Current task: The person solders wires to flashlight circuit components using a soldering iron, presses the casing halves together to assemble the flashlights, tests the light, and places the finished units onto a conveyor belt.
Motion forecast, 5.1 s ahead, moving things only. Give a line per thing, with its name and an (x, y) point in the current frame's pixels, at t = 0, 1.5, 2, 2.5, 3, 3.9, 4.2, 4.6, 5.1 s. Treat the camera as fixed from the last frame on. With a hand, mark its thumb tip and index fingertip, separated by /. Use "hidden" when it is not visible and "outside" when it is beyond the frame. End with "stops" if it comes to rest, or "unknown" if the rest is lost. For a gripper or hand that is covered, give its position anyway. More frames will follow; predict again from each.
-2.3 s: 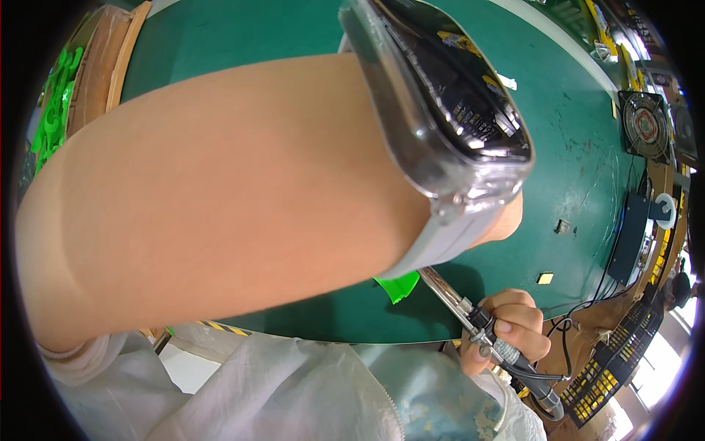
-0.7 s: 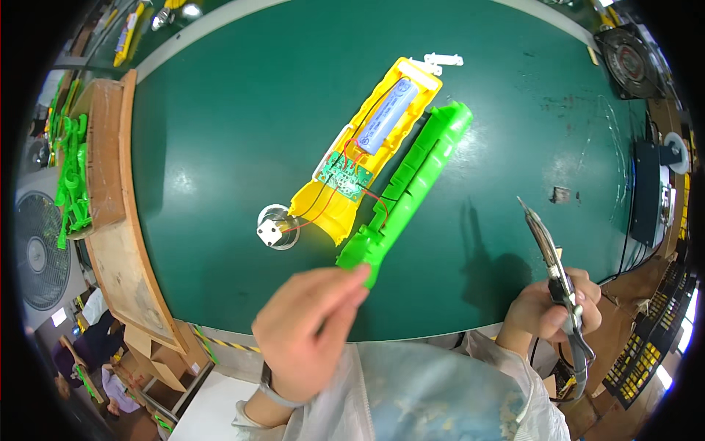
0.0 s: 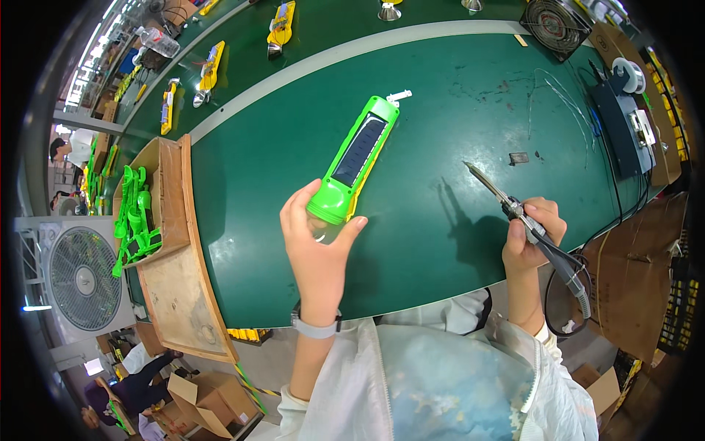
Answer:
soldering iron: (529, 226) (527, 228) (526, 227) (527, 230) (527, 230) (524, 242) (525, 251) (516, 263) (518, 248)
green casing half with solar panel: (355, 158) (364, 155) (368, 139) (371, 137) (372, 137) (308, 25) (308, 1) (299, 16) (296, 32)
yellow flashlight half with battery and circuit: (367, 171) (382, 154) (391, 135) (389, 136) (386, 141) (315, 40) (334, 18) (314, 41) (309, 52)
left hand: (356, 216)/(318, 184) (367, 213)/(333, 188) (384, 160)/(343, 119) (379, 155)/(356, 117) (371, 169)/(354, 124) (281, 38)/(317, 6) (283, 10)/outside (290, 14)/(313, 8) (290, 30)/(308, 25)
right hand: (506, 218)/(532, 208) (500, 217)/(524, 203) (498, 215)/(523, 203) (496, 219)/(524, 206) (498, 221)/(524, 206) (493, 242)/(521, 219) (500, 260)/(527, 235) (499, 274)/(527, 255) (503, 262)/(526, 236)

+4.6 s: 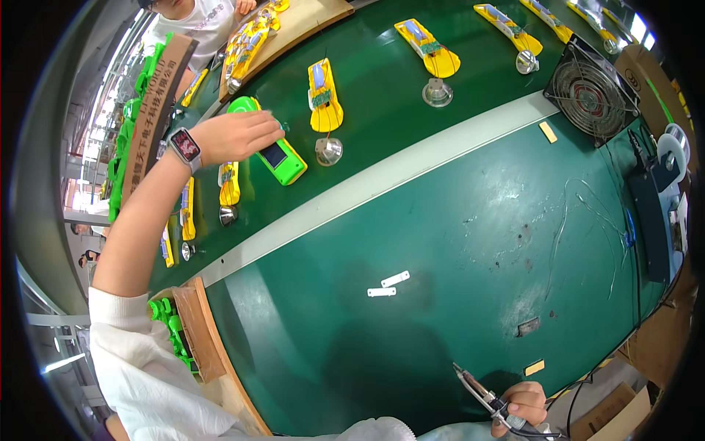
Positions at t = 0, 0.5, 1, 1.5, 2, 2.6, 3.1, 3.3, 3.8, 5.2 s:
soldering iron: (504, 412) (502, 412) (503, 411) (507, 408) (512, 407) (521, 386) (524, 383) (524, 382) (515, 396) (404, 425)
green casing half with solar panel: (268, 143) (274, 156) stops
yellow flashlight half with battery and circuit: (323, 96) (323, 96) (323, 96) (314, 103) (322, 95) (282, 341) (350, 357) (358, 360) (367, 357) (411, 357)
left hand: (257, 143)/(280, 130) (265, 156)/(284, 144) (246, 161)/(275, 124) (304, 111)/(326, 106) (307, 98)/(337, 90) (299, 359)/(279, 315) (363, 368)/(326, 353) (368, 387)/(318, 364) (343, 399)/(303, 382) (346, 391)/(339, 389)
right hand: (489, 419)/(515, 408) (488, 420)/(510, 407) (486, 421)/(505, 410) (486, 416)/(509, 403) (486, 407)/(512, 395) (500, 379)/(520, 371) (507, 374)/(525, 369) (508, 373)/(526, 369) (503, 401)/(529, 385) outside/(420, 424)

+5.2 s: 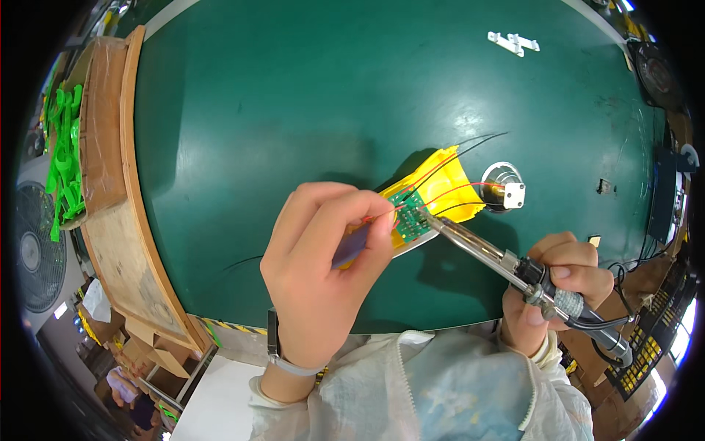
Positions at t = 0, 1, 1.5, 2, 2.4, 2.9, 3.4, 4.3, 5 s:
soldering iron: (534, 282) (571, 310) (568, 306) (568, 299) (566, 301) (565, 305) (563, 307) (590, 306) (609, 273)
left hand: (378, 221)/(377, 210) (450, 231)/(455, 222) (462, 234)/(471, 222) (460, 236)/(471, 222) (460, 236)/(475, 222) (458, 230)/(473, 220) (456, 230)/(470, 223) (331, 303)/(319, 290) (339, 313)/(346, 307)
right hand: (511, 323)/(562, 277) (535, 304)/(587, 291) (539, 334)/(581, 300) (537, 338)/(586, 297) (528, 347)/(585, 301) (542, 322)/(583, 305) (536, 342)/(582, 313) (567, 345)/(612, 302) (605, 311)/(631, 268)

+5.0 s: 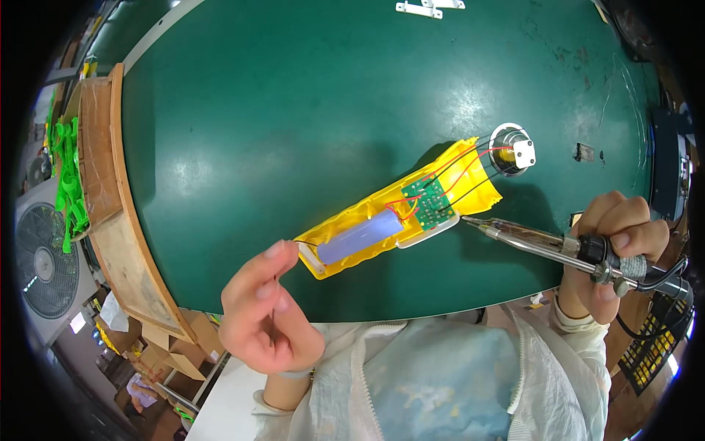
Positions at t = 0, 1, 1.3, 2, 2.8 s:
soldering iron: (589, 254) (588, 251) (588, 246) (580, 249) (569, 248)
left hand: (269, 291)/(264, 282) (228, 281)/(211, 284) (237, 276)/(230, 271) (405, 243)/(412, 232) (398, 228)/(403, 218)
right hand: (584, 301)/(619, 246) (577, 295)/(609, 243) (582, 284)/(611, 237) (569, 300)/(599, 239) (566, 294)/(590, 239)

